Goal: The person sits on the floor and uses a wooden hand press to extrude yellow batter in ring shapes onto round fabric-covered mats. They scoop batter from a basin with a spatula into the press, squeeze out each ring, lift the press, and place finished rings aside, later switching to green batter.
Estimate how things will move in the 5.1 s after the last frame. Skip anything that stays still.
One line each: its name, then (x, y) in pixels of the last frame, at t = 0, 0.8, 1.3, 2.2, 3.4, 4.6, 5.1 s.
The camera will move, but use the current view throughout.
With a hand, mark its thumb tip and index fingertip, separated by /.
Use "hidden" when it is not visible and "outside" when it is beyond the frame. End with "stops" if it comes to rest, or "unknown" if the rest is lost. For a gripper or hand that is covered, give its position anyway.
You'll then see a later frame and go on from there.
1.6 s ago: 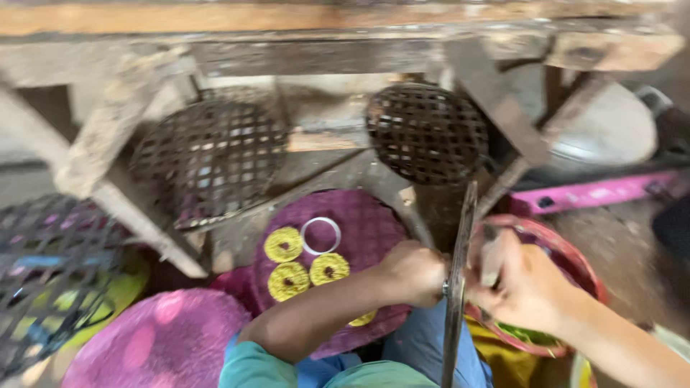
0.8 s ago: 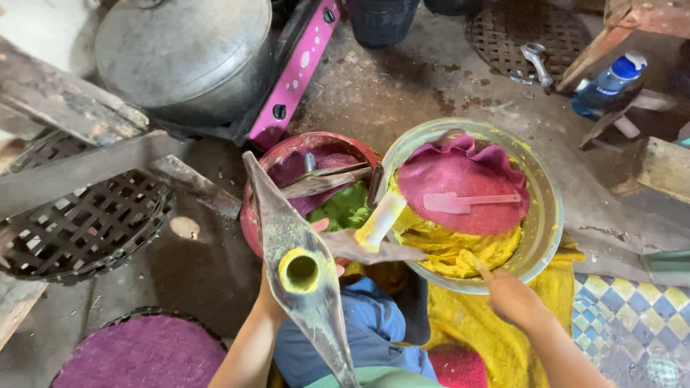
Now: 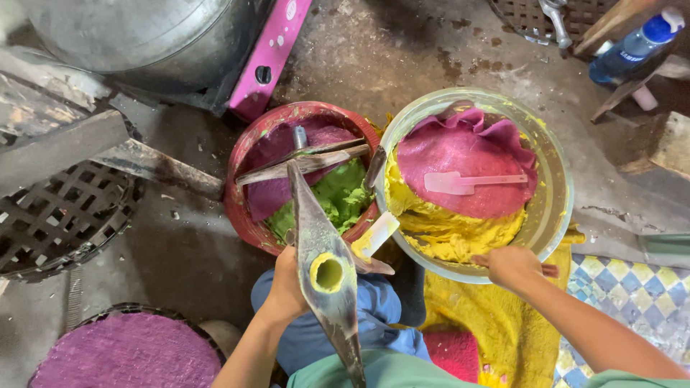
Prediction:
wooden press handle with metal barrel: (327, 274) (285, 281) (249, 268) (197, 303) (216, 312) (191, 300) (189, 311)
wooden press handle with white plunger: (364, 255) (321, 288) (299, 301) (262, 322) (279, 343) (271, 323) (265, 333)
long batter-coated spatula: (498, 264) (382, 216) (314, 320) (296, 349) (255, 350) (253, 310) (270, 291)
left hand: (343, 276)/(335, 249) (294, 286)/(284, 253) (256, 265)/(244, 247) (211, 298)/(203, 273) (222, 301)/(198, 283) (154, 286)/(162, 264) (139, 290)/(152, 270)
right hand: (492, 265)/(490, 264) (411, 219)/(390, 198) (319, 328)/(290, 321) (311, 341)/(287, 334) (226, 353)/(184, 364) (261, 318)/(249, 312) (276, 300)/(268, 285)

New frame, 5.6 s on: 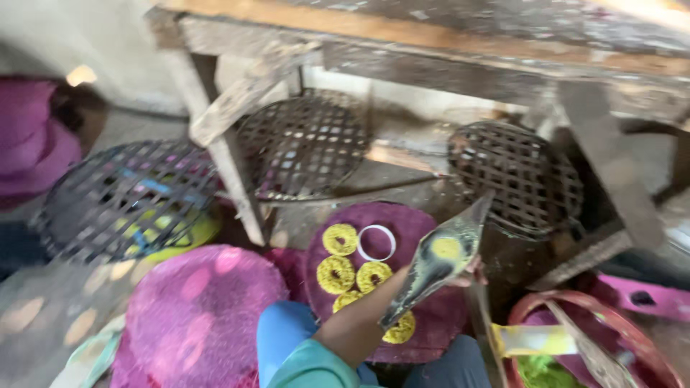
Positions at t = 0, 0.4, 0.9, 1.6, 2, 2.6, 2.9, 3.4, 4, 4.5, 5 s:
wooden press handle with metal barrel: (444, 252) (369, 267) (350, 274) (361, 244) (392, 226) (377, 230) (386, 219) (367, 223) (341, 253) (316, 281) (339, 292)
wooden press handle with white plunger: (494, 339) (440, 303) (384, 259) (404, 227) (427, 206) (395, 215) (403, 207) (382, 215) (320, 224) (287, 249) (313, 260)
white plastic ring mold: (376, 242) (376, 242) (376, 242) (376, 242) (376, 242) (376, 242) (376, 242) (376, 242) (375, 243) (379, 236) (428, 302)
left hand: (484, 275)/(493, 249) (396, 283)/(404, 232) (357, 284)/(356, 259) (331, 211)/(362, 160) (366, 156)/(373, 121) (313, 145)/(336, 139) (322, 138)/(342, 135) (307, 145)/(333, 138) (343, 228)/(339, 205) (316, 237)/(316, 227) (342, 249)/(343, 235)
right hand: (556, 350)/(541, 313) (440, 314)/(420, 265) (388, 314)/(394, 261) (468, 253)/(419, 230) (465, 232)/(431, 250) (425, 243)/(425, 255) (430, 238)/(430, 239) (412, 251)/(408, 243) (386, 228)/(395, 235) (390, 226)/(395, 227) (441, 289)/(449, 293)

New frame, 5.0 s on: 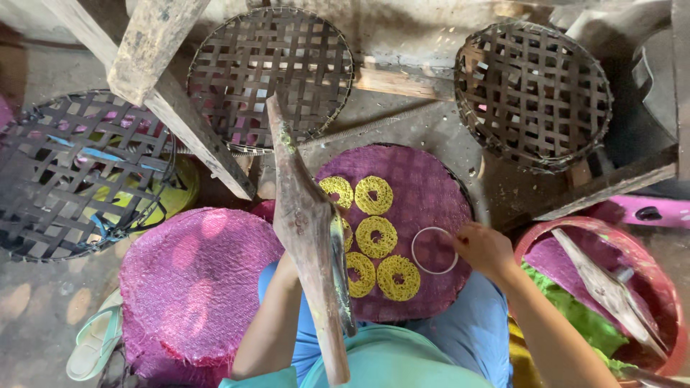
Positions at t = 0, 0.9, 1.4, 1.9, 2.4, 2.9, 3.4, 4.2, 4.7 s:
wooden press handle with metal barrel: (339, 259) (448, 253) (452, 251) (453, 235) (428, 234) (398, 236) (368, 238) (361, 242) (381, 261)
wooden press handle with white plunger: (305, 226) (480, 239) (475, 243) (475, 229) (444, 228) (386, 209) (339, 217) (331, 221) (352, 233)
white plastic ring mold: (434, 250) (434, 255) (434, 255) (434, 255) (434, 255) (436, 254) (435, 238) (406, 243) (406, 243)
left hand: (336, 211)/(336, 192) (384, 137)/(438, 129) (381, 142)/(418, 141) (388, 129)/(419, 134) (354, 130)/(394, 129) (411, 209)/(408, 195) (368, 217)/(351, 191) (356, 218)/(345, 198) (371, 232)/(366, 211)
right hand: (449, 237)/(457, 240) (529, 273)/(477, 280) (510, 262)/(494, 295) (512, 254)/(504, 277) (478, 254)/(475, 270) (448, 235)/(450, 234) (449, 221)/(455, 221) (464, 186)/(467, 187) (463, 275)/(451, 280)

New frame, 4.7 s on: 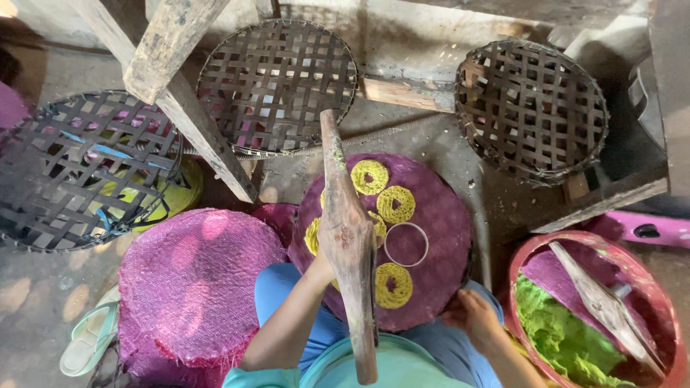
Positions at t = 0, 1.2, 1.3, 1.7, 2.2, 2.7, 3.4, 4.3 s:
wooden press handle with metal barrel: (374, 264) (413, 250) (416, 250) (396, 247) (398, 239) (392, 234) (439, 227) (532, 337)
wooden press handle with white plunger: (347, 235) (434, 251) (436, 248) (415, 245) (418, 238) (416, 236) (462, 226) outside
left hand: (366, 235)/(362, 215) (348, 145)/(391, 148) (351, 147)/(391, 147) (335, 151)/(369, 153) (350, 150)/(403, 155) (395, 220)/(399, 219) (437, 244)/(431, 215) (538, 353)/(589, 325)
right hand: (457, 283)/(445, 288) (471, 273)/(455, 302) (471, 267)/(459, 296) (448, 268)/(439, 286) (448, 267)/(439, 276) (440, 266)/(430, 262) (484, 268)/(469, 285) outside

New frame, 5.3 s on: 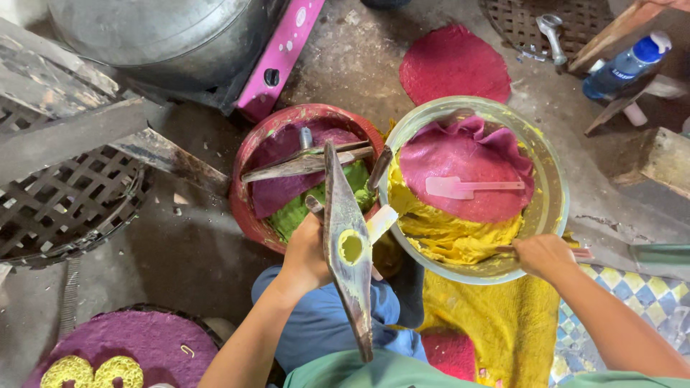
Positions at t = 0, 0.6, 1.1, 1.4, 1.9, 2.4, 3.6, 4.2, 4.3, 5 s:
wooden press handle with metal barrel: (350, 248) (344, 253) (322, 241) (306, 240) (260, 247) (232, 257) (220, 266) (191, 269) (213, 260) (207, 254)
wooden press handle with white plunger: (374, 232) (369, 233) (347, 234) (274, 214) (220, 235) (187, 246) (193, 267) (232, 277) (246, 262) (254, 256)
long batter-coated spatula: (517, 249) (473, 265) (474, 254) (416, 224) (308, 258) (309, 220) (295, 219) (247, 253) (257, 253) (242, 232)
left hand: (361, 250)/(349, 219) (355, 259)/(337, 221) (330, 250)/(308, 213) (307, 245)/(301, 223) (262, 247)/(246, 227) (238, 256)/(220, 238) (223, 262)/(203, 246) (198, 256)/(189, 235) (214, 257)/(199, 241) (200, 253)/(173, 231)
right hand: (515, 250)/(515, 248) (454, 261)/(483, 279) (481, 261)/(473, 256) (431, 237)/(408, 219) (303, 262)/(247, 266) (312, 239)/(295, 211) (293, 244)/(276, 214) (256, 263)/(220, 251) (267, 263)/(227, 258) (268, 240)/(255, 229)

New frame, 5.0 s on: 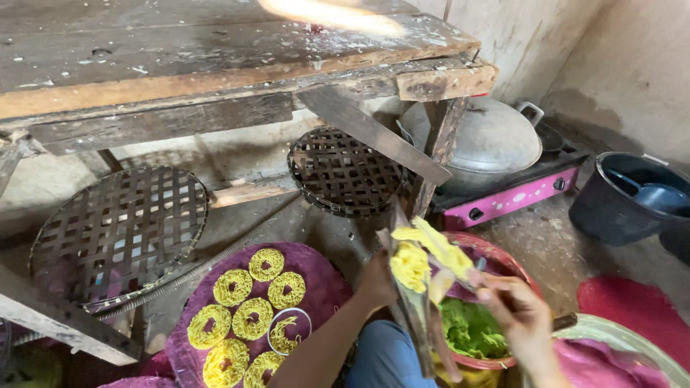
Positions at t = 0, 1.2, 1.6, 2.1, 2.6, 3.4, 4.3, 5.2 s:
wooden press handle with metal barrel: (409, 275) (385, 256) (311, 251) (257, 325) (266, 327) (297, 342) (297, 307) (291, 278)
wooden press handle with white plunger: (434, 302) (413, 297) (372, 305) (336, 270) (284, 304) (334, 285) (315, 284) (314, 265)
long batter-coated spatula: (474, 277) (459, 333) hidden hidden hidden hidden hidden hidden
left hand: (408, 270)/(404, 247) (389, 261)/(383, 248) (341, 271)/(342, 253) (268, 335)/(268, 299) (274, 344)/(275, 315) (235, 296)/(204, 208) (208, 245)/(224, 240) (222, 259)/(254, 238)
right hand: (487, 294)/(485, 281) (471, 337)/(472, 321) (453, 320)/(445, 295) (340, 296)/(335, 259) (313, 351)/(285, 303) (377, 312)/(338, 307) (364, 310)/(359, 308) (335, 315)/(327, 287)

